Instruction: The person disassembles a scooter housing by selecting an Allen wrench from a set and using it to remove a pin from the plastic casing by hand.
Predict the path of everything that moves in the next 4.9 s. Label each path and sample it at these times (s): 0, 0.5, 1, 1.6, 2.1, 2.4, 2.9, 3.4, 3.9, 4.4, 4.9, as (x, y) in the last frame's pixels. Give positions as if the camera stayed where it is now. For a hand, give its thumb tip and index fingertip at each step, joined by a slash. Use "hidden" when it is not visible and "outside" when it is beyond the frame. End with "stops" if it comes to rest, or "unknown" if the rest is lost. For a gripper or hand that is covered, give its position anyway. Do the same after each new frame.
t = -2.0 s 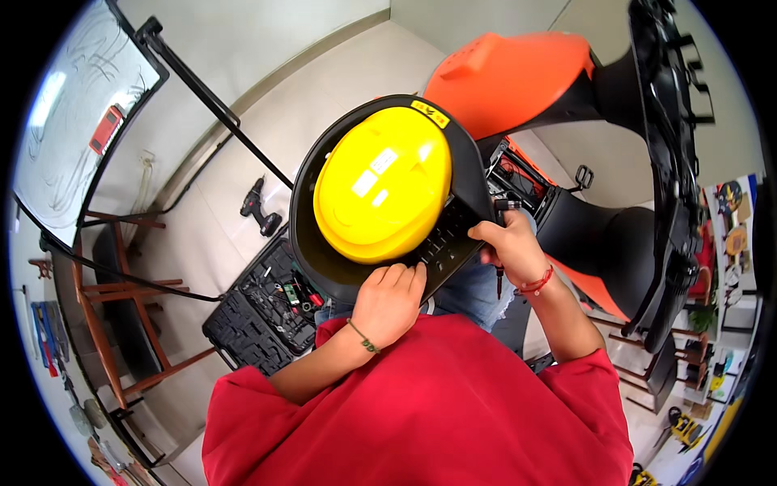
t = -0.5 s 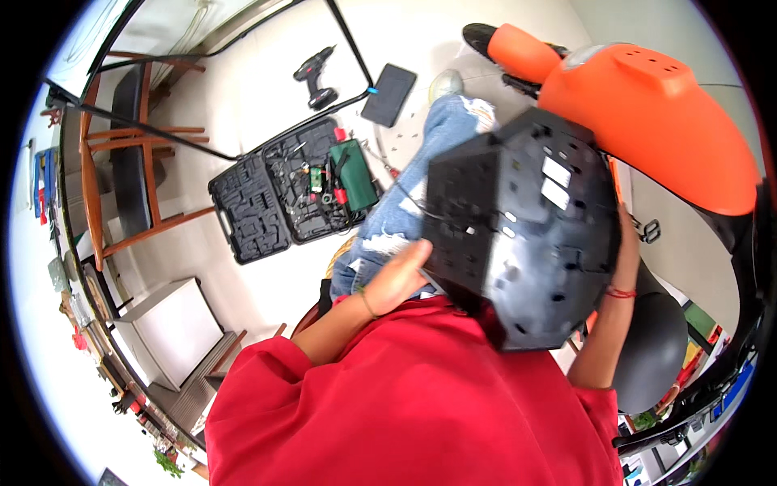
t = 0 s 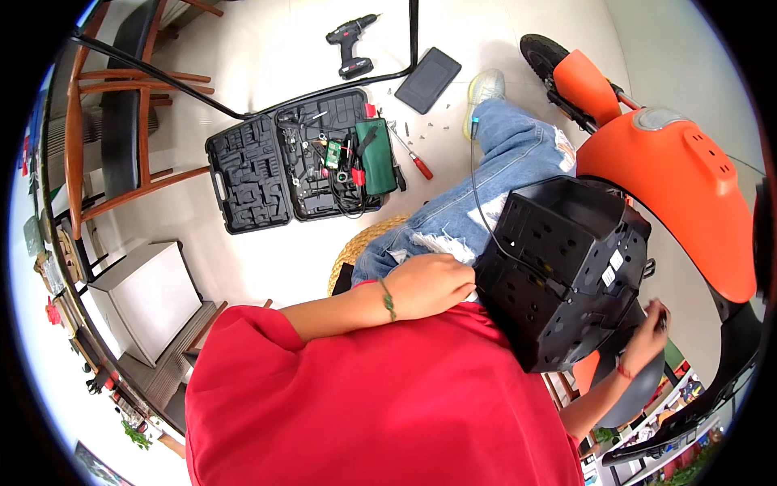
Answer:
black plastic scooter housing with helmet: (562, 270) (562, 270) (552, 269) (562, 278) (565, 278) (565, 281) (565, 278) (563, 271) (560, 258) (558, 243) (558, 243)
black socket screwdriver: (662, 322) (657, 205) (523, 158) (594, 165) (610, 174) (615, 180) (623, 184) (623, 183) (616, 180) (611, 165) (638, 154)
Allen wrench set in red holder: (358, 177) (358, 177) (358, 177) (358, 177) (358, 177) (358, 177) (351, 178) (338, 193) (345, 193) (327, 178) (266, 127)
left hand: (467, 290)/(461, 281) (395, 238)/(400, 241) (419, 197)/(424, 199) (362, 228)/(360, 231) (370, 222)/(365, 222) (379, 185)/(356, 187) (350, 178)/(336, 177) (318, 225)/(315, 229) (352, 186)/(337, 187) (327, 177)/(330, 170) (254, 129)/(276, 106)
right hand: (659, 302)/(651, 304) (698, 195)/(662, 159) (553, 184)/(546, 164) (606, 181)/(601, 174) (622, 193)/(617, 181) (627, 200)/(622, 186) (630, 199)/(626, 184) (632, 199)/(627, 182) (637, 196)/(631, 178) (656, 182)/(640, 165) (675, 179)/(662, 166)

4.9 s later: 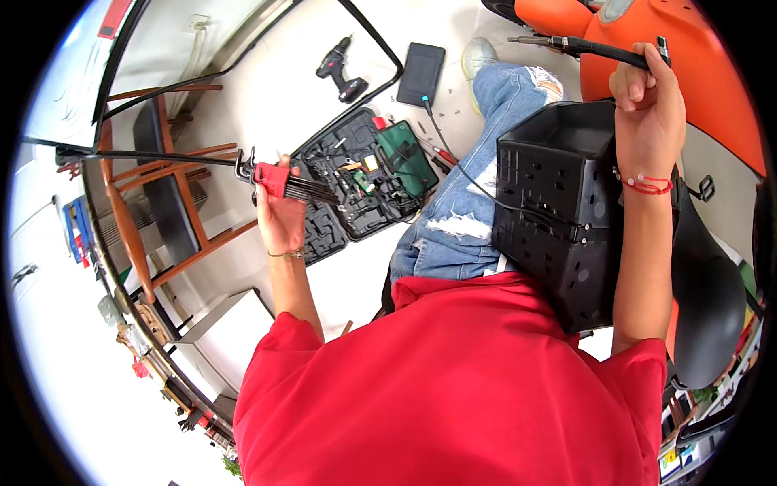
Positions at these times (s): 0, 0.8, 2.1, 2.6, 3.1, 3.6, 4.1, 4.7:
black socket screwdriver: (595, 49) (623, 274) (677, 212) (609, 157) (602, 159) (617, 157) (614, 146) (609, 147)
Allen wrench set in red holder: (274, 180) (457, 197) (452, 220) (440, 229) stops
left hand: (256, 188)/(268, 163) (462, 184)/(481, 168) (467, 204)/(492, 205) (458, 212)/(475, 211) (454, 213)/(468, 212) (460, 212)/(473, 211) stops
right hand: (653, 54)/(629, 47) (669, 278)/(644, 272) (685, 237)/(682, 225) (624, 169)/(619, 165) (603, 168)/(600, 169) (624, 165)/(622, 168) (619, 153)/(611, 154) (613, 158)/(607, 162)

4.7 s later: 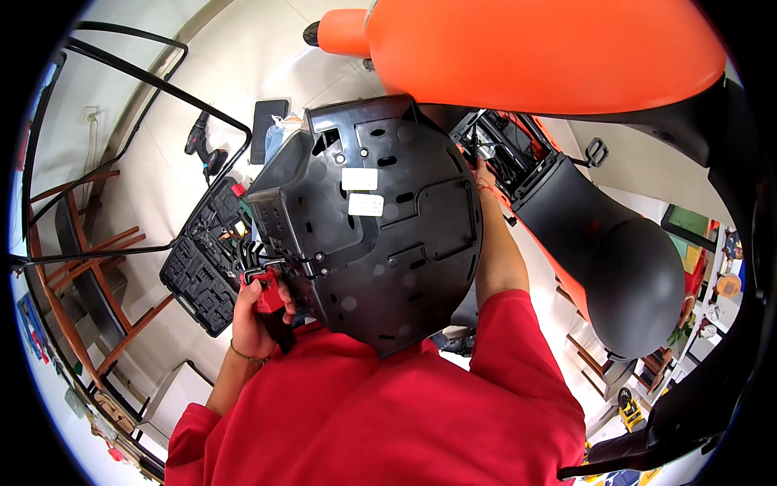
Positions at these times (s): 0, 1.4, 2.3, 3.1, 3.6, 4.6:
black plastic scooter housing with helmet: (368, 221) (385, 252) (367, 261) stops
Allen wrench set in red holder: (267, 293) (266, 311) (314, 320) (315, 323) (313, 317) (306, 316)
left hand: (251, 281)/(277, 272) (258, 296)/(277, 292) (312, 317)/(329, 293) (322, 325)/(328, 291) (319, 322)/(324, 295) (322, 320)/(312, 300)
right hand: (482, 157)/(475, 164) (514, 247)/(528, 223) (356, 327)/(362, 324) (334, 335)/(350, 327) (349, 317)/(353, 320) (341, 293)/(345, 297)

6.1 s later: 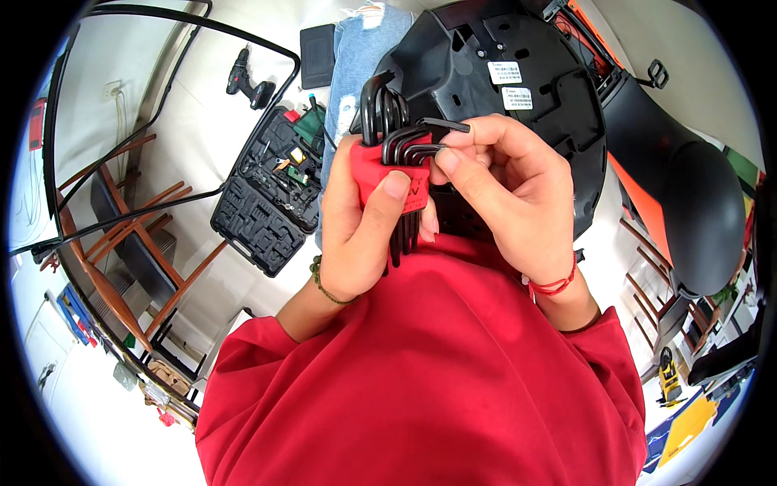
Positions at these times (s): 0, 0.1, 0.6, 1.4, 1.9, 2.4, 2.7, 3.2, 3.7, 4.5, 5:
black plastic scooter housing with helmet: (495, 107) (495, 107) (495, 107) (495, 107) (495, 107) (495, 107) (495, 107) (467, 130) (459, 129) (449, 130) (460, 122)
Allen wrench set in red holder: (391, 174) (390, 173) (390, 177) (396, 170) (410, 184) (377, 174) (353, 157) (332, 144) (343, 167) (312, 184) (318, 172)
single black Allen wrench: hidden hidden (417, 170) (425, 165) (491, 106) (530, 145) (534, 159) (533, 164) (513, 172) (536, 187) hidden
left hand: (401, 175)/(403, 150) (405, 176)/(403, 147) (421, 195)/(404, 157) (418, 166)/(411, 156) (436, 188)/(422, 173) (397, 180)/(387, 153) (362, 155)/(364, 133) (331, 142)/(338, 125) (336, 164)/(346, 149) (313, 175)/(312, 176) (322, 169)/(316, 174)
right hand: (449, 159)/(443, 147) (451, 160)/(445, 146) (459, 171)/(459, 142) (438, 166)/(459, 157) (532, 85)/(544, 74) (575, 137)/(570, 128) (551, 160)/(573, 117) (541, 171)/(546, 151) (535, 178)/(530, 158) (554, 181)/(565, 162) (609, 191)/(585, 165)

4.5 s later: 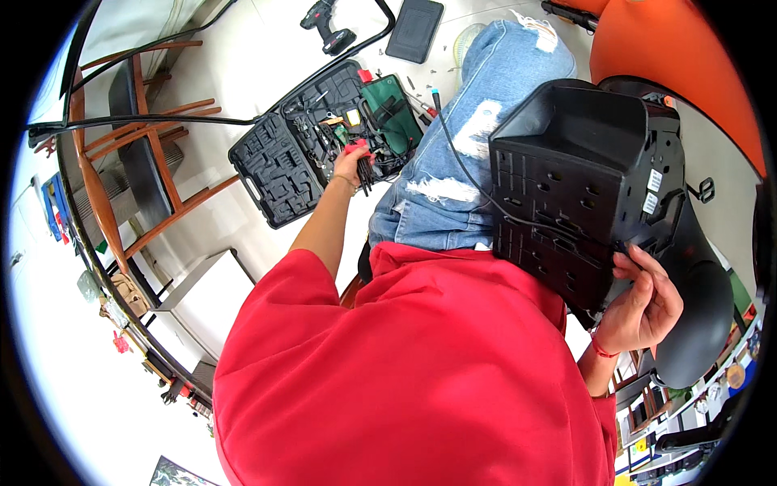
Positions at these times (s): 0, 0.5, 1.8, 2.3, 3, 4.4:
black plastic scooter housing with helmet: (585, 194) (583, 185) (614, 183) (616, 180) (615, 181) (619, 186)
Allen wrench set in red holder: (358, 152) (361, 140) (398, 145) stops
left hand: (367, 145)/(364, 145) (370, 140)/(360, 143) (624, 290)/(650, 268) (623, 290)/(628, 274) (624, 290)/(632, 288) (634, 284)/(651, 268)
right hand: (646, 279)/(659, 270) (672, 301)/(664, 274) (613, 270)/(629, 260) (609, 264)/(625, 256) (607, 264)/(624, 255) (605, 255)/(621, 250)

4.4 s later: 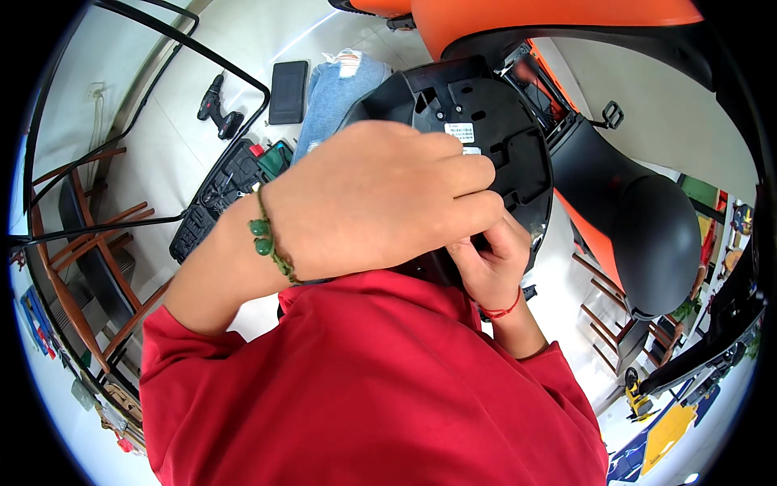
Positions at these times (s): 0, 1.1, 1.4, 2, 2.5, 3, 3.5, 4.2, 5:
black plastic scooter housing with helmet: (449, 156) (435, 177) (429, 178) stops
single black Allen wrench: hidden (478, 217) (473, 217) (484, 228) (479, 221) (477, 207) (469, 205) (475, 217) (459, 221)
left hand: (457, 238)/(467, 214) (413, 181)/(417, 179) (455, 226)/(476, 204) (463, 228)/(473, 217) (454, 227)/(458, 212) (443, 223)/(454, 206) (438, 223)/(447, 209) stops
right hand: (439, 226)/(451, 214) (453, 217)/(460, 204) (454, 220)/(461, 207) (493, 226)/(500, 217) (474, 235)/(490, 227) (496, 228)/(478, 211) (497, 217)/(485, 201) (473, 218)/(483, 218) (449, 242)/(463, 225)

